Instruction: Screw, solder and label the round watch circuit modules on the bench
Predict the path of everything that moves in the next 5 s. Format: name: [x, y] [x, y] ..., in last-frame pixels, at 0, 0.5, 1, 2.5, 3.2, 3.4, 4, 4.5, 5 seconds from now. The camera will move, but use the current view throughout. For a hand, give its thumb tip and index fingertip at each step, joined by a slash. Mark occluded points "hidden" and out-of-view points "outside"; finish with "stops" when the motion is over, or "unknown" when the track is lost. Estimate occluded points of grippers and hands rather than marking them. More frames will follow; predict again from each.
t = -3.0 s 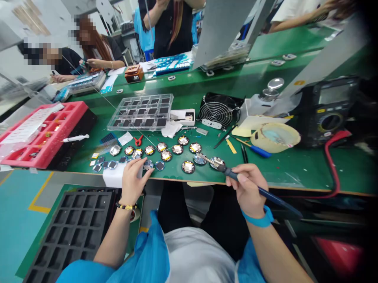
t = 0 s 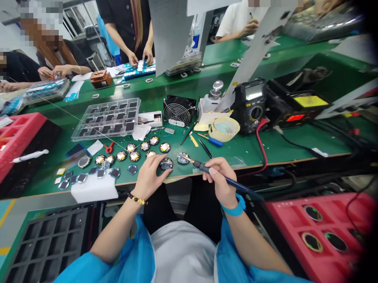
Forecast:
blue-handled soldering iron: [217, 175] [211, 174] [204, 176] [205, 176] [210, 162] [209, 162] [208, 163] [215, 163] [245, 158]
right hand: [209, 168]/[207, 168] [202, 171]/[200, 172] [194, 176]/[194, 176] [196, 175]/[195, 174] [202, 164]/[199, 163] [200, 164]/[197, 163] [199, 165]/[196, 164] [205, 163]/[203, 161] [237, 151]/[241, 148]

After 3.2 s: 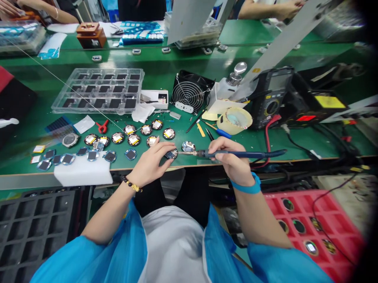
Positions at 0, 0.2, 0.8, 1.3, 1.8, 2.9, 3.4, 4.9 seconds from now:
blue-handled soldering iron: [223, 154] [222, 154] [222, 155] [229, 156] [258, 152] [237, 164] [220, 162] [222, 160]
thin silver solder wire: [72, 90] [72, 90] [72, 90] [72, 90] [72, 90] [60, 81] [84, 81] [81, 82]
left hand: [172, 159]/[178, 149] [171, 159]/[176, 150] [171, 159]/[176, 148] [171, 159]/[176, 148] [174, 154]/[166, 142] [156, 150]/[156, 150] [165, 155]/[165, 157] [165, 155]/[165, 158]
right hand: [214, 155]/[210, 154] [211, 155]/[207, 154] [211, 156]/[207, 155] [217, 155]/[214, 152] [253, 144]/[256, 141] [231, 158]/[228, 153] [217, 155]/[211, 158] [220, 149]/[211, 156]

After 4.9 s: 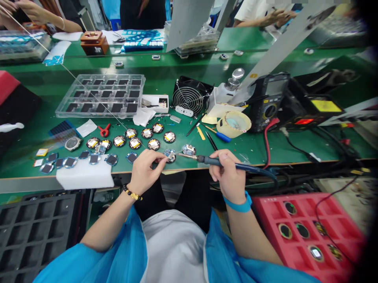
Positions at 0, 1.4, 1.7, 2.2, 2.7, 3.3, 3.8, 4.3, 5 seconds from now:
blue-handled soldering iron: [222, 164] [223, 170] [222, 173] [221, 174] [220, 176] [220, 175] [219, 173] [250, 165] [248, 171]
left hand: [166, 158]/[166, 161] [172, 161]/[173, 147] [171, 161]/[172, 147] [171, 161]/[173, 148] [171, 161]/[173, 148] [170, 160]/[171, 147] [170, 161]/[171, 147] [167, 159]/[171, 147] [170, 159]/[174, 146]
right hand: [221, 152]/[212, 159] [216, 163]/[212, 164] [213, 167]/[210, 168] [210, 169]/[208, 170] [210, 171]/[207, 172] [209, 169]/[206, 171] [208, 168]/[205, 170] [243, 156]/[240, 154] [241, 161]/[241, 157]

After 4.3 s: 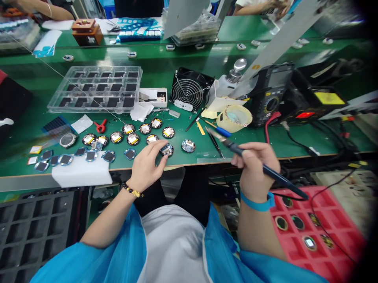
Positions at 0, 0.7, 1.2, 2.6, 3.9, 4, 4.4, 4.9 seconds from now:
blue-handled soldering iron: [251, 160] [249, 166] [238, 169] [214, 173] [222, 175] [217, 176] [209, 178] [207, 176]
thin silver solder wire: [74, 86] [74, 86] [78, 85] [83, 87] [71, 89] stops
left hand: [165, 155]/[169, 143] [168, 154]/[173, 141] [136, 132]/[139, 132] [161, 155]/[162, 157] [168, 156]/[169, 143] stops
right hand: [244, 150]/[241, 149] [242, 155]/[242, 151] [229, 160]/[229, 156] [204, 164]/[199, 166] [210, 165]/[204, 166] [206, 165]/[200, 167] [198, 170]/[193, 168] [196, 170]/[192, 168]

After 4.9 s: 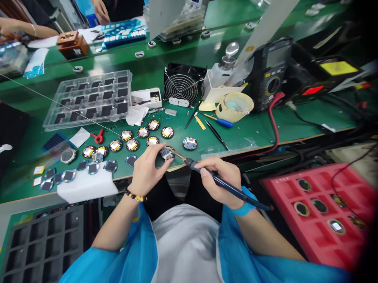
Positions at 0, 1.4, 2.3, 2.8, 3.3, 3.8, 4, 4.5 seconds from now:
blue-handled soldering iron: [214, 175] [239, 171] [252, 172] [264, 174] [258, 174] [246, 171] [243, 171] [239, 168]
round watch circuit module: [168, 153] [115, 150] [115, 166] [123, 158] stops
left hand: [170, 158]/[167, 145] [105, 149]/[113, 149] [127, 158]/[128, 153] [194, 151]/[198, 134] [193, 151]/[191, 141] [192, 151]/[188, 143] stops
right hand: [201, 170]/[196, 169] [227, 162]/[221, 160] [238, 162]/[233, 160] [256, 165]/[248, 162] [244, 163]/[238, 162] [232, 166]/[226, 165] [229, 167]/[224, 165] [228, 165]/[223, 163]

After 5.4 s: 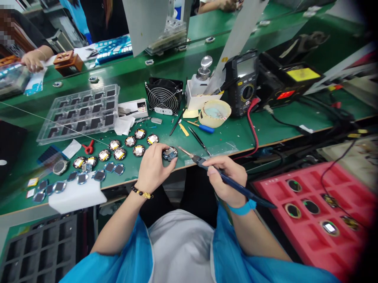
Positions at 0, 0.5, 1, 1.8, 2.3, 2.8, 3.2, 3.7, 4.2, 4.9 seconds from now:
blue-handled soldering iron: [219, 173] [214, 174] [219, 174] [235, 157] [233, 166] [236, 166] [226, 162] [228, 167] [224, 166] [223, 166]
thin silver solder wire: [61, 126] [61, 126] [61, 126] [61, 126] [61, 126] [47, 122] [62, 128] [77, 110] [82, 115] [82, 115]
left hand: [173, 157]/[170, 151] [173, 158]/[170, 151] [172, 157]/[170, 151] [165, 154]/[166, 142] [177, 154]/[175, 140] [119, 151]/[118, 142] [136, 155]/[135, 153] [167, 154]/[167, 156] stops
right hand: [208, 167]/[204, 166] [204, 171]/[199, 170] [207, 169]/[203, 168] [223, 152]/[224, 145] [222, 159]/[222, 151] [224, 160]/[225, 152] [220, 162]/[219, 156] [218, 160]/[214, 162] [214, 159]/[209, 161] [213, 160]/[208, 162]

